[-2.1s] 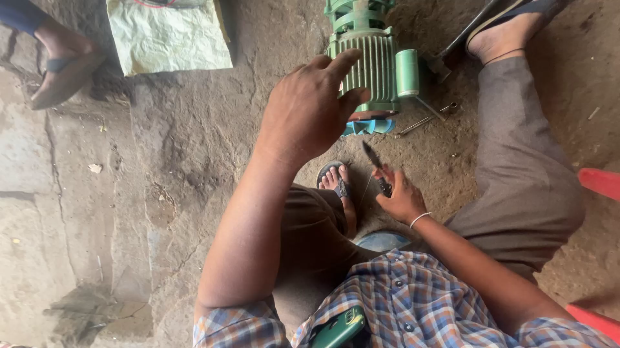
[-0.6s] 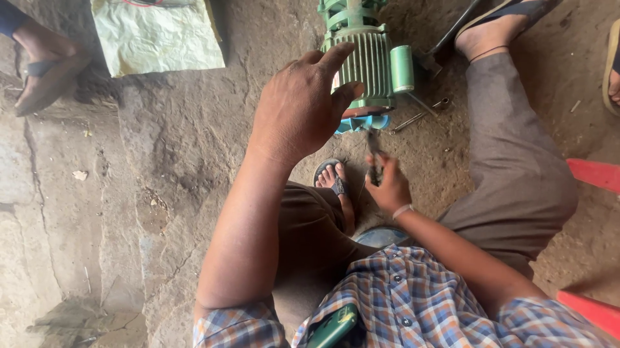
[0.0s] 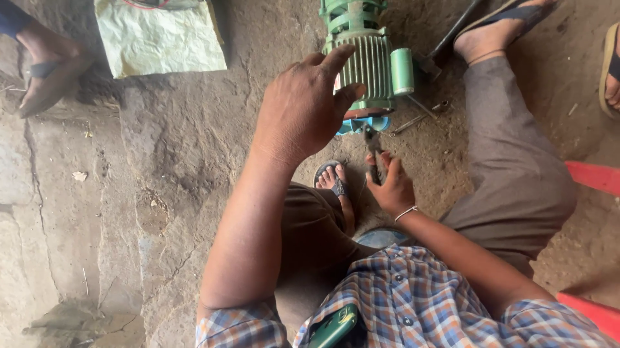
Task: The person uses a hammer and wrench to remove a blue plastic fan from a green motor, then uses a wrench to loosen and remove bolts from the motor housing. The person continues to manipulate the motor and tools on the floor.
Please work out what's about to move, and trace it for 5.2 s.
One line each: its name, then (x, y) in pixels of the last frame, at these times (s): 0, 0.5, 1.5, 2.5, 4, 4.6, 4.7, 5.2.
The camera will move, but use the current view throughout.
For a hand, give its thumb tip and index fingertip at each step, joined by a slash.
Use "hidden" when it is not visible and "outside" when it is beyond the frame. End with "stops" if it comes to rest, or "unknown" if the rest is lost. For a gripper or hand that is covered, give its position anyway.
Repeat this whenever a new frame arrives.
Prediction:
red and black pliers: (375, 153) (377, 167) (371, 160) (414, 177) (409, 166) (416, 149) (424, 137) (418, 116)
left hand: (361, 88)/(346, 44) (359, 83)/(343, 39) (364, 84)/(349, 42) (359, 58)/(333, 40) (297, 122)/(307, 127) (300, 131)/(315, 125) (299, 134)/(312, 129) (306, 128)/(327, 126)
right hand: (368, 176)/(386, 160) (367, 180)/(384, 164) (368, 189)/(381, 167) (395, 177)/(393, 179) (397, 170)/(389, 177) (426, 170)/(422, 146) (441, 153)/(425, 127) (437, 117)/(408, 108)

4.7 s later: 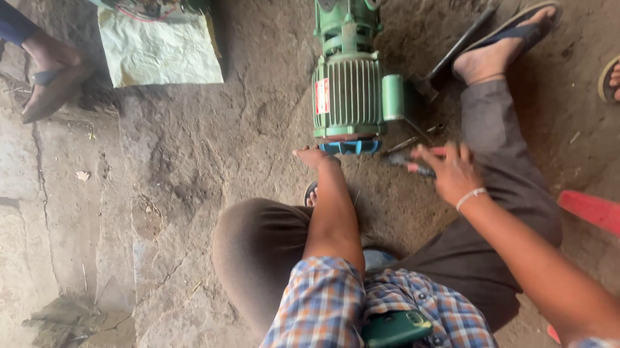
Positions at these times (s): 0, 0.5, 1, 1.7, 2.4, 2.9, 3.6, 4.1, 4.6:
red and black pliers: (415, 162) (406, 143) (394, 141) (485, 163) (440, 166) (423, 191) (433, 180) stops
steel chisel: (417, 130) (417, 130) (417, 130) (417, 130) (417, 130) (417, 130) (429, 129) (398, 128) (398, 141)
thin metal cotter pin: hidden hidden hidden (431, 156) (445, 125) stops
left hand: (294, 148)/(307, 143) (300, 143)/(323, 141) (307, 140)/(323, 134) (306, 138)/(326, 134) (294, 138)/(310, 134) (300, 106)/(293, 105) (327, 81)/(317, 55) (382, 127)/(389, 106) (386, 147)/(391, 137)
right hand: (434, 177)/(419, 149) (429, 143)/(401, 132) (411, 135)/(385, 129) (510, 183)/(510, 160) (426, 158)/(423, 177) (417, 151)/(437, 131) (428, 130)/(440, 126) (409, 125)/(408, 119) (394, 148)/(394, 141)

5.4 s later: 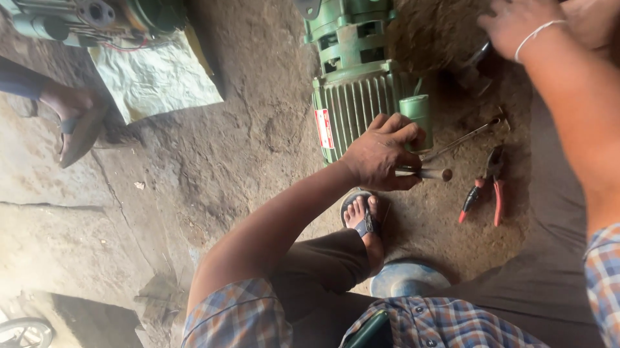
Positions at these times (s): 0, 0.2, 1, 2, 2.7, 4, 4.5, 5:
metal-handled hammer: (480, 56) (482, 54) (541, 186) (487, 185) (507, 229) (513, 200) (503, 207) (502, 271)
steel chisel: (424, 173) (423, 171) (428, 166) (418, 161) (421, 158) (418, 153) stops
left hand: (414, 184)/(413, 175) (413, 182)/(413, 171) (411, 179)/(410, 168) (405, 176)/(408, 163) (413, 173)/(439, 116) (411, 165)/(435, 112) stops
right hand: (492, 26)/(482, 22) (495, 30)/(477, 21) (514, 209)/(503, 221) (474, 208)/(479, 201) (505, 215)/(524, 210) (492, 190)/(505, 201) (493, 192)/(507, 193) (484, 223)/(510, 227)

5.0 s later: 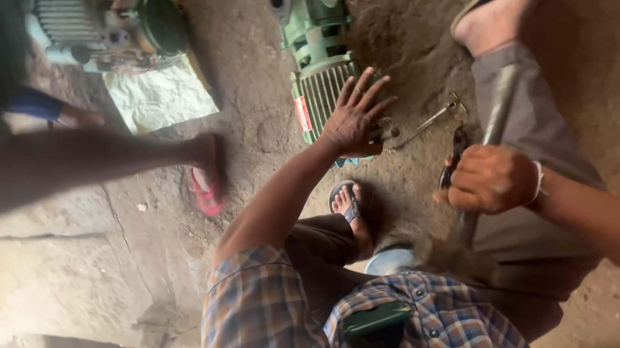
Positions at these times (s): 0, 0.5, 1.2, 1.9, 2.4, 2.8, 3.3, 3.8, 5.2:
metal-handled hammer: (467, 222) (433, 145) (483, 191) (469, 120) (440, 123) (416, 152) (405, 134) (403, 127) (437, 165)
steel chisel: (387, 133) (381, 125) (374, 133) (366, 141) hidden hidden hidden hidden hidden
left hand: (382, 146)/(394, 96) (384, 145)/(395, 94) (378, 132)/(395, 90) (374, 144)/(369, 140) (370, 146)/(366, 135) (372, 143)/(370, 135) (371, 141)/(366, 133) (373, 139)/(369, 126) (374, 138)/(373, 127)
right hand: (445, 180)/(467, 181) (442, 155)/(449, 155) (474, 162)/(497, 162) (451, 126)/(457, 113) (426, 134)/(430, 135) (408, 156)/(418, 155) (404, 158)/(418, 158) (404, 146)/(410, 139) (436, 148)/(440, 150)

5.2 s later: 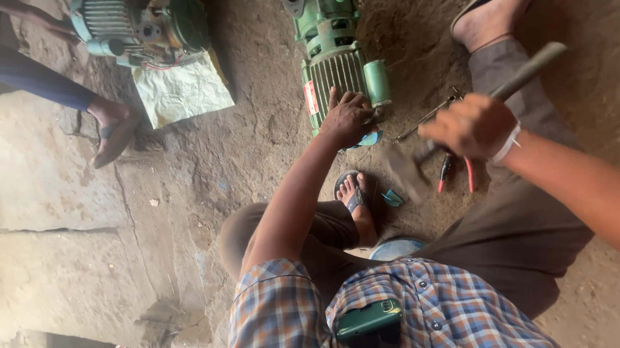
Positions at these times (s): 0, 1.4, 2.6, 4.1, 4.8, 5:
metal-handled hammer: (436, 145) (533, 77) (507, 82) (398, 138) (395, 137) (421, 121)
steel chisel: hidden (450, 159) (355, 121) (345, 113) stops
left hand: (378, 126)/(377, 118) (441, 160)/(461, 153) (361, 123)/(361, 112) (354, 127)/(354, 120) (358, 128)/(355, 119) (357, 116)/(354, 107)
right hand: (435, 129)/(438, 131) (502, 89)/(510, 103) (459, 94)/(472, 103) (391, 139)/(399, 138) (389, 139)/(395, 130) (410, 129)/(419, 122)

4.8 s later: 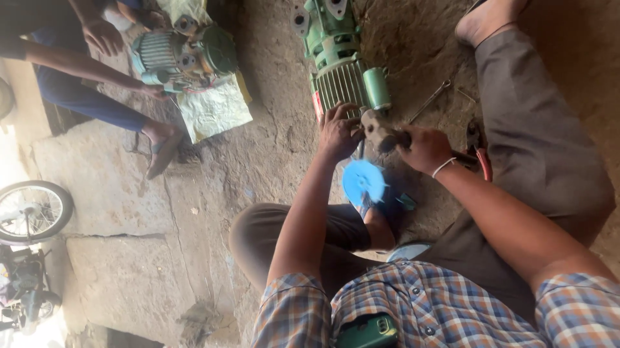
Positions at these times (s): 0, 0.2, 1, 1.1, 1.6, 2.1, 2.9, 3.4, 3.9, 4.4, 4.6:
blue plastic fan: (363, 182) (363, 182) (363, 182) (363, 182) (412, 177) (439, 102) (579, 30) (580, 42) stops
metal-handled hammer: (387, 135) (413, 120) (465, 136) (466, 142) (470, 150) stops
steel chisel: (356, 122) (355, 118) (332, 174) (330, 175) (380, 165) (260, 146) (255, 160) (256, 165) (257, 164) (248, 170) (248, 171)
thin metal cotter pin: (466, 95) (466, 95) (466, 95) (466, 95) (466, 95) hidden hidden hidden (458, 65) (584, 68) (591, 45)
left hand: (366, 133)/(364, 125) (363, 121)/(360, 113) (344, 177)/(339, 181) (342, 179)/(339, 184) (392, 174)/(380, 170) (260, 151)/(260, 143) (261, 168)/(258, 162) (260, 174)/(257, 167) (262, 172)/(256, 165) (252, 179)/(245, 168) (251, 179)/(245, 169)
right hand: (397, 142)/(402, 133) (416, 131)/(425, 124) (456, 153)/(479, 139) (453, 151)/(483, 132) (413, 158)/(418, 148) (458, 94)/(467, 69) (584, 25)/(595, 16) (455, 85)/(457, 91) (452, 63)/(458, 50) (585, 58)/(595, 52) (599, 44)/(611, 43)

